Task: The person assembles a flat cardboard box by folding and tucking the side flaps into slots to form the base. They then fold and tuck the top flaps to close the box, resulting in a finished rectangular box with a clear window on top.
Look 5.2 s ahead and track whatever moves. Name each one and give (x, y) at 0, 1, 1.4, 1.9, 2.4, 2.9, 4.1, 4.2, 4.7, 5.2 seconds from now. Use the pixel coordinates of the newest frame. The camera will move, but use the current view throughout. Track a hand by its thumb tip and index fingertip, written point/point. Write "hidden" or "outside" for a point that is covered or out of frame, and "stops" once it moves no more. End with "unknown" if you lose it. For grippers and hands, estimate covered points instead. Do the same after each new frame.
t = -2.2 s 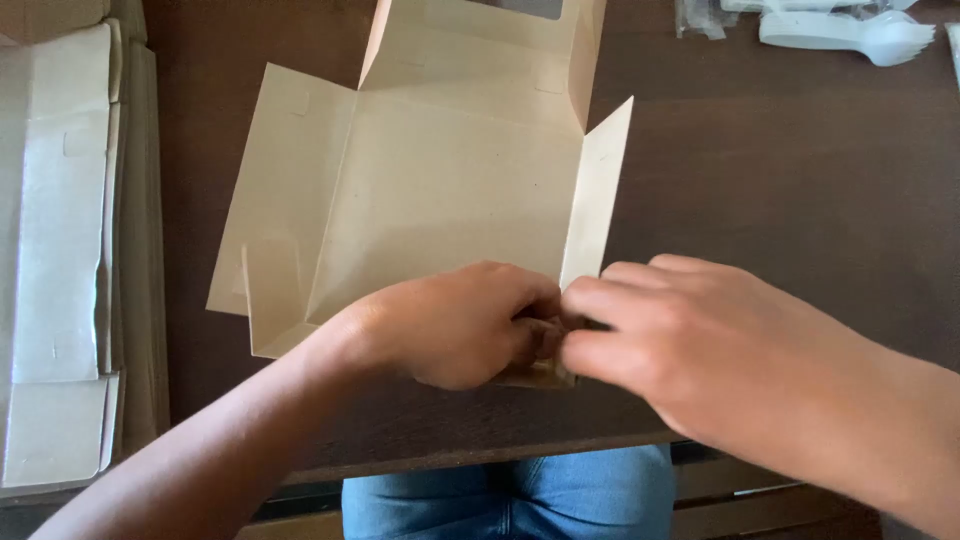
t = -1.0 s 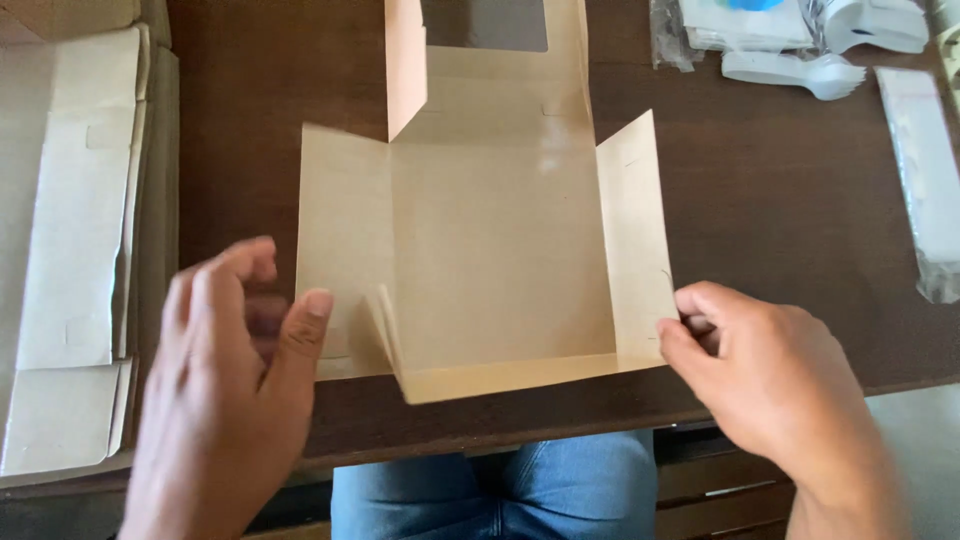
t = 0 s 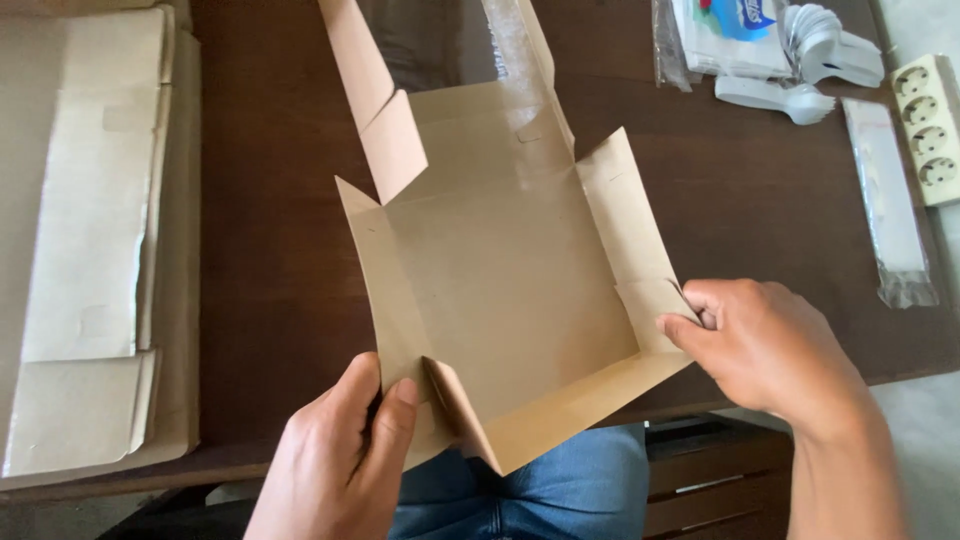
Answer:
brown cardboard box with clear window: (492, 233) (504, 232) (499, 231) (506, 228) (505, 221) (506, 224) stops
left hand: (404, 384)/(361, 436) (431, 385)/(385, 443) (431, 397)/(375, 454) (465, 422)/(457, 455) (474, 425)/(493, 440) (474, 422)/(493, 454) (498, 424)/(511, 433) (498, 421)/(510, 440) (502, 418)/(493, 457) (506, 416)/(475, 464)
right hand: (675, 322)/(738, 324) (667, 317)/(733, 339) (676, 310)/(698, 263) (517, 438)/(530, 431) (537, 434)/(541, 410) (548, 425)/(549, 403) (567, 426)/(557, 392) (579, 422)/(553, 392) (552, 408)/(529, 408) (549, 404)/(533, 413)

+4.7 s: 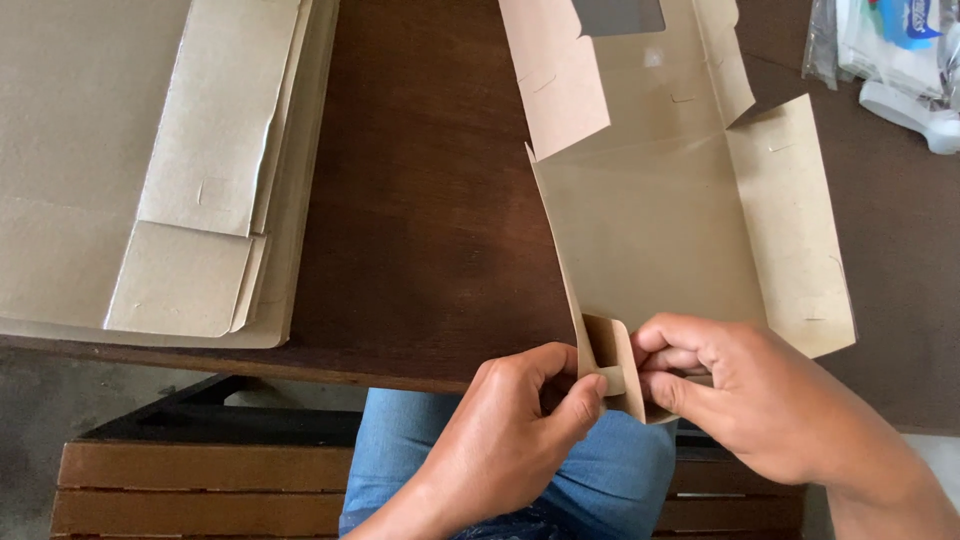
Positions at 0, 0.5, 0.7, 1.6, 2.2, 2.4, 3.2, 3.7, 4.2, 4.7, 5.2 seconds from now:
brown cardboard box with clear window: (645, 183) (647, 182) (647, 181) (648, 186) (638, 197) (641, 192) (661, 193) (668, 195) (669, 202) (733, 224) (725, 200)
left hand: (597, 378)/(581, 415) (601, 378)/(563, 418) (602, 378)/(567, 413) (618, 394)/(591, 418) (618, 417)/(599, 374) (601, 406)/(602, 350) (606, 400)/(638, 382) (582, 370)/(569, 394) (564, 365)/(568, 389) (556, 364)/(575, 374) (580, 350)/(576, 370)
right hand: (637, 381)/(609, 377) (633, 377)/(612, 383) (631, 376)/(620, 390) (638, 388)/(633, 414) (591, 386)/(610, 405) (581, 386)/(590, 408) (617, 378)/(652, 382) (850, 287)/(858, 260) (803, 345)/(789, 311) (855, 346)/(802, 319) (821, 345)/(784, 331)

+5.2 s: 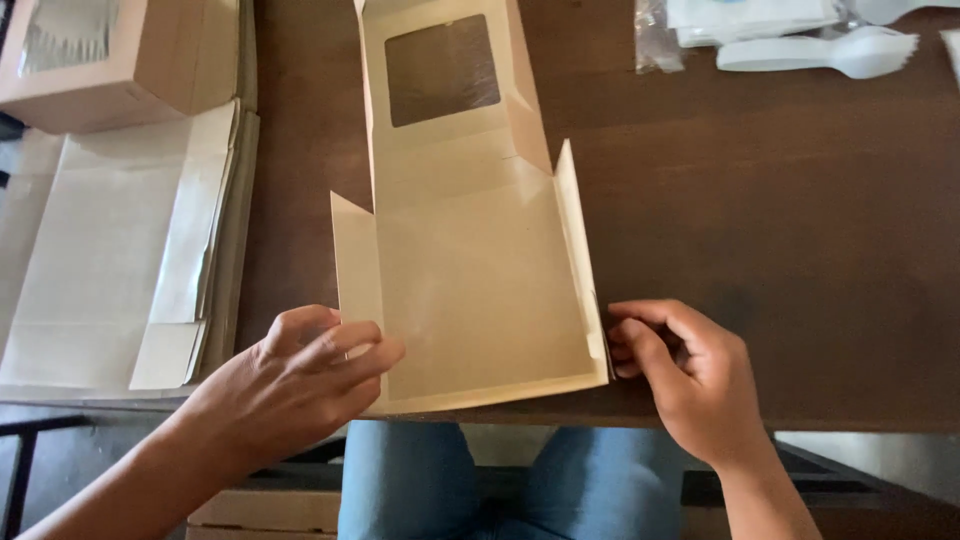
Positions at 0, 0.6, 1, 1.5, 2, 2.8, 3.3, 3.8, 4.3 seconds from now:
brown cardboard box with clear window: (468, 218) (457, 213) (449, 208) (429, 202) (450, 203) (430, 173) (443, 181) (449, 188) (440, 182)
left hand: (350, 361)/(359, 378) (341, 371)/(296, 411) (346, 371)/(298, 387) (340, 105)/(289, 181) (335, 82)/(339, 110) (320, 154)/(306, 121) (342, 215)/(343, 197) (345, 246)/(369, 202) (359, 245)/(369, 185)
right hand: (631, 326)/(608, 319) (643, 322)/(626, 313) (651, 315)/(637, 306) (639, 187)/(634, 174) (512, 79)/(533, 103) (563, 139)/(582, 134) (588, 189)/(598, 210) (590, 194)/(610, 220) (479, 220)/(481, 210)

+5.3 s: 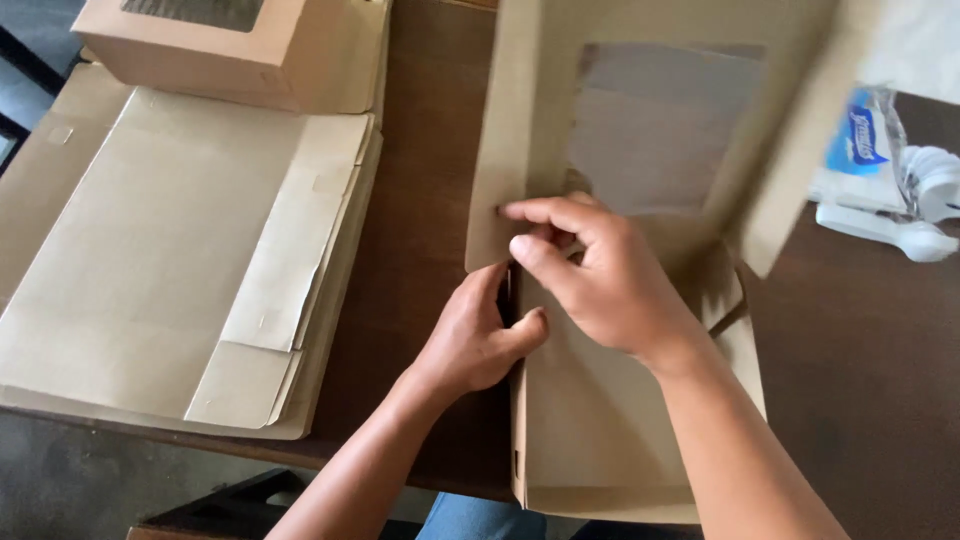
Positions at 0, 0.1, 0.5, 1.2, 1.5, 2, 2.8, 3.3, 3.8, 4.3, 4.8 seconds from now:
brown cardboard box with clear window: (638, 247) (648, 248) (644, 254) (640, 264) (637, 262) (632, 273) (637, 299) (632, 305) (636, 292) (638, 312) (645, 327)
left hand: (540, 315)/(524, 298) (539, 319)/(538, 276) (557, 322)/(539, 245) (512, 289)/(516, 259) (497, 292)/(504, 261) (505, 298)/(507, 268) (505, 302)/(511, 273) (508, 306)/(511, 271) (522, 308)/(515, 273) (523, 303)/(513, 275) (519, 298)/(507, 275)
right hand: (520, 243)/(504, 212) (531, 254)/(531, 249) (521, 281)/(520, 295) (524, 287)/(521, 301) (523, 283)/(520, 299) (509, 313)/(525, 296) (542, 312)/(551, 273) (535, 304)/(536, 277) (530, 321)/(550, 278) (521, 311)/(544, 315) (527, 322)/(546, 330)

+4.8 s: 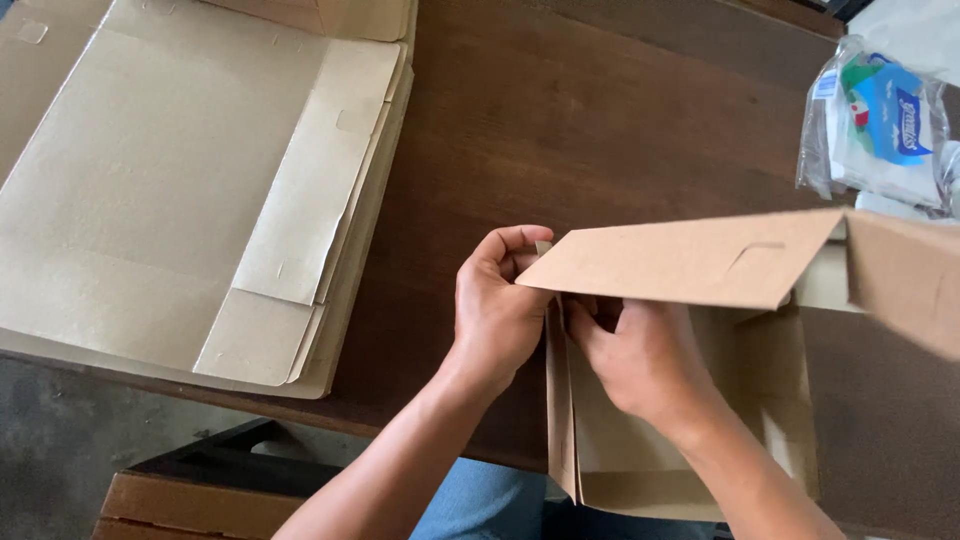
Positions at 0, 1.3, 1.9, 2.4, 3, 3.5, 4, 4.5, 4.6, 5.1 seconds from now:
brown cardboard box with clear window: (705, 307) (693, 260) (697, 278) (658, 264) (667, 270) (681, 273) (671, 270) (634, 264) (634, 265) (651, 270)
left hand: (566, 266)/(551, 241) (572, 267)/(568, 237) (558, 273)/(566, 231) (528, 233)/(494, 241) (529, 229)/(490, 235) (541, 237)/(516, 235) (544, 235)/(520, 251) (506, 230)/(497, 252) (506, 233)/(493, 249) (583, 244)/(519, 281)
right hand: (569, 293)/(588, 302) (569, 273)/(554, 273) (544, 274)/(540, 286) (709, 336)/(690, 337) (791, 332)/(803, 298) (878, 280)/(868, 304) (870, 244)/(843, 244) (786, 252)/(790, 264) (776, 255)/(780, 276) (743, 276)/(757, 306)

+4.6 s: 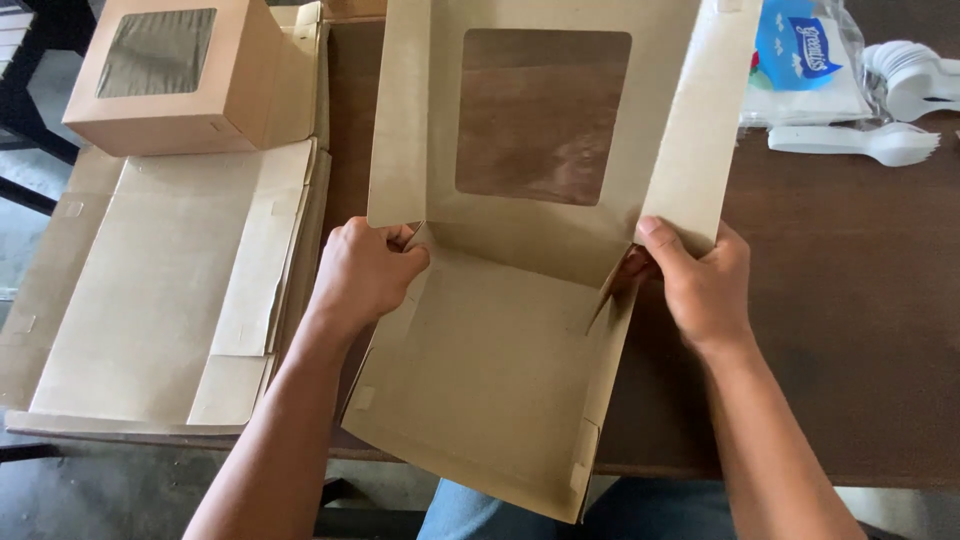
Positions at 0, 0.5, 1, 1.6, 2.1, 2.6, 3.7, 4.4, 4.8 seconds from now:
left hand: (410, 260)/(405, 277) (431, 254)/(404, 297) (628, 281)/(604, 286) (609, 291)/(606, 298) (602, 300)/(600, 308) (601, 297)/(598, 309) (622, 297)/(614, 298) (601, 303)/(604, 303) (596, 301)/(599, 307)
right hand: (632, 217)/(649, 234) (616, 243)/(639, 267) (620, 259)/(632, 268) (619, 311)/(636, 293) (638, 316)/(641, 298) (639, 320)/(641, 293) (627, 320)/(636, 288) (622, 322)/(627, 293) (630, 303)/(641, 289)

